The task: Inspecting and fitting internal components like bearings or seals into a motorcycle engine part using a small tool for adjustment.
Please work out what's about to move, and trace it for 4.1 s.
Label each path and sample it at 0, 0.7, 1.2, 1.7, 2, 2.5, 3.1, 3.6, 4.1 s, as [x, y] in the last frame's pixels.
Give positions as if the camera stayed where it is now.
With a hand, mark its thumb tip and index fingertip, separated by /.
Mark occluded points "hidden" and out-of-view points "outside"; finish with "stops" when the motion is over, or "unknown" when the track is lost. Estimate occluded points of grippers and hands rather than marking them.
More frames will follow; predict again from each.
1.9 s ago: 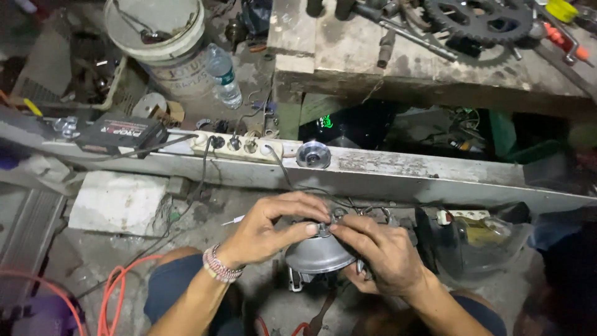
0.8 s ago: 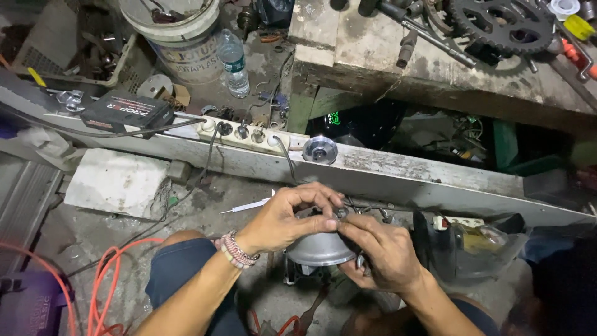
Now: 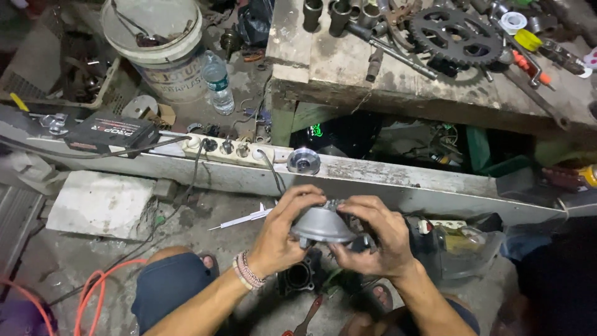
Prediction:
silver sprocket carrier hub: [323, 225] [330, 228] [330, 230] [330, 238] [322, 236] [320, 213] [329, 206] [326, 209] [323, 206]
small metal bolt: [364, 242] [374, 238] [369, 213] [367, 211] [364, 209] [369, 204] hidden hidden hidden
left hand: [322, 236]/[322, 199] [315, 251]/[326, 210] [337, 232]/[332, 206] [336, 231]/[328, 210] [330, 218]/[326, 205] [311, 212]/[310, 197] [326, 218]/[319, 186] [322, 226]/[319, 189] [319, 210]/[314, 181]
right hand: [331, 243]/[344, 207] [352, 221]/[350, 217] [345, 207]/[344, 206] [343, 210]/[342, 210] [340, 204]/[331, 196] [338, 193]/[347, 182] [332, 200]/[335, 194] [328, 206]/[328, 201] [327, 199]/[332, 191]

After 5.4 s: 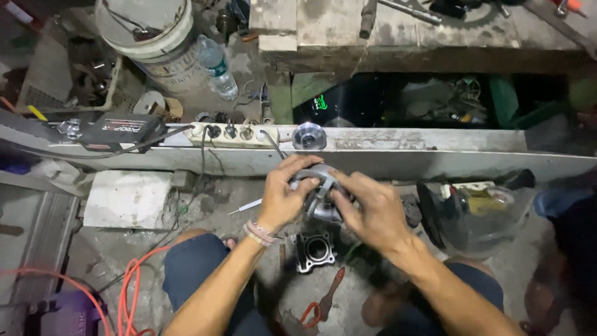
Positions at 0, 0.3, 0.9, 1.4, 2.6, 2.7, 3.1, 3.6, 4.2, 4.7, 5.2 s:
silver sprocket carrier hub: [319, 189] [323, 189] [328, 191] [327, 190] [327, 196] [327, 195] [331, 194] [321, 183] [315, 181] [308, 174] [331, 189]
left hand: [319, 178]/[322, 158] [295, 195]/[306, 169] [300, 191]/[310, 166] [296, 188]/[312, 167] [298, 193]/[315, 173] [298, 197]/[314, 173] [310, 193]/[316, 171] [296, 207]/[313, 148] [324, 199]/[304, 154] [304, 179]/[288, 154] [321, 188]/[315, 150]
right hand: [333, 194]/[330, 178] [340, 208]/[339, 175] [339, 208]/[339, 180] [338, 206]/[338, 173] [349, 217]/[338, 176] [347, 215]/[341, 171] [332, 215]/[340, 178] [347, 206]/[342, 180] [332, 203]/[339, 176] [341, 202]/[349, 171] [368, 164]/[360, 143]

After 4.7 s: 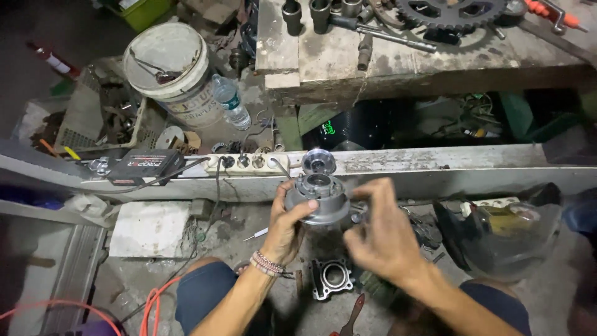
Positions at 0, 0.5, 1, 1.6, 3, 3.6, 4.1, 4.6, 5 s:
silver sprocket carrier hub: [317, 201] [341, 215] [327, 218] [331, 224] [330, 246] [329, 226] [328, 221] [321, 215] [319, 210]
small metal bolt: hidden hidden hidden hidden hidden [365, 210] [363, 206] [354, 217] [355, 210]
left hand: [313, 206]/[298, 181] [330, 214]/[324, 176] [307, 208]/[323, 183] [323, 207]/[326, 185] [330, 215]/[336, 211] [326, 199]/[332, 200] [326, 201]/[325, 182] [310, 195]/[296, 179] [312, 191]/[291, 182]
right hand: [352, 228]/[357, 197] [376, 190]/[367, 169] [363, 198]/[362, 179] [354, 199]/[348, 191] [353, 216]/[350, 216] [342, 215]/[349, 215] [344, 213]/[347, 205] [338, 223]/[335, 216] [335, 216]/[334, 209]

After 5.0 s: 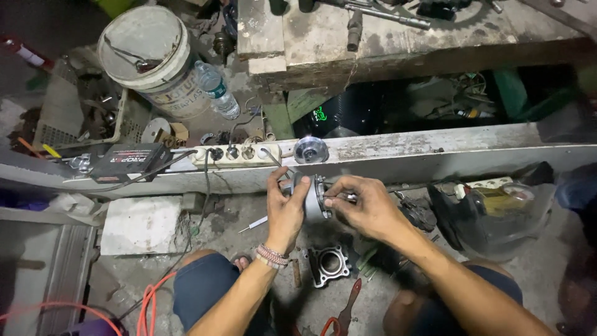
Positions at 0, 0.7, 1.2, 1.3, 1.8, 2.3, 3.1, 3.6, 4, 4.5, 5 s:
silver sprocket carrier hub: [313, 199] [318, 192] [319, 191] [318, 191] [317, 193] [312, 194] [313, 196] [308, 187] [309, 184] stops
small metal bolt: [350, 197] [359, 187] [354, 190] [353, 191] [344, 194] [342, 197] [337, 205] [333, 198] [340, 197] stops
left hand: [305, 179]/[283, 170] [320, 192]/[306, 183] [319, 193]/[291, 173] [313, 187]/[288, 168] [311, 186]/[286, 166] [308, 185]/[282, 164] [303, 185]/[286, 167] [299, 177]/[278, 156] [301, 179]/[280, 154] [300, 178]/[281, 151] [296, 176]/[270, 149]
right hand: [329, 204]/[329, 198] [335, 194]/[336, 185] [337, 193]/[336, 188] [336, 193]/[336, 186] [325, 199]/[327, 185] [320, 205]/[321, 183] [320, 200]/[319, 193] [320, 200]/[322, 190] [321, 196]/[321, 187] [316, 191]/[318, 185] [312, 196]/[318, 188]

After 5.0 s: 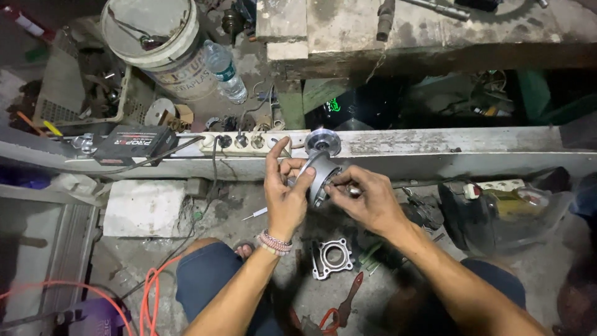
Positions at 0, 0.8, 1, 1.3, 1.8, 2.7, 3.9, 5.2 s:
small metal bolt: [354, 190] [351, 198] [356, 200] [356, 203] [376, 184] [371, 181] [375, 177] [362, 191]
left hand: [310, 171]/[284, 140] [318, 172]/[298, 143] [319, 172]/[296, 139] [320, 175]/[302, 141] [311, 170]/[287, 140] [314, 173]/[288, 142] [318, 173]/[294, 144] [319, 174]/[294, 146]
right hand: [326, 192]/[333, 184] [339, 195]/[337, 193] [338, 198]/[340, 197] [337, 203]/[341, 202] [350, 190]/[354, 179] [351, 183]/[353, 192] [354, 185]/[356, 183] [337, 197]/[343, 183]

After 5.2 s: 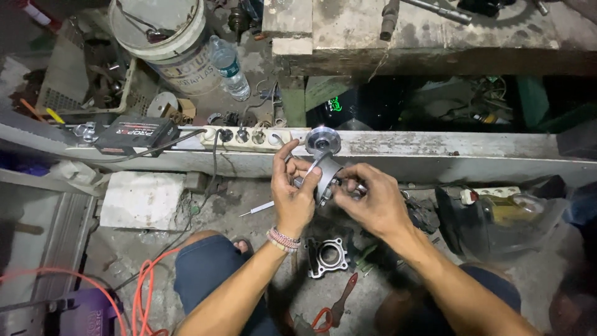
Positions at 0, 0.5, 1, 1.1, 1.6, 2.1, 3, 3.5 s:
small metal bolt: [359, 189] [358, 191] [352, 183] [351, 185] [354, 183] [352, 186] [347, 186] [345, 188]
left hand: [318, 170]/[294, 142] [306, 164]/[282, 141] [310, 166]/[286, 142] [310, 166]/[287, 143] [311, 167]/[287, 144] [312, 167]/[290, 147] [310, 167]/[295, 154] [308, 167]/[297, 163]
right hand: [335, 194]/[341, 180] [335, 186]/[329, 180] [325, 185]/[331, 175] [329, 182]/[333, 178] [332, 184]/[334, 179] [334, 186]/[339, 184] [327, 189]/[330, 175] [321, 193]/[326, 177]

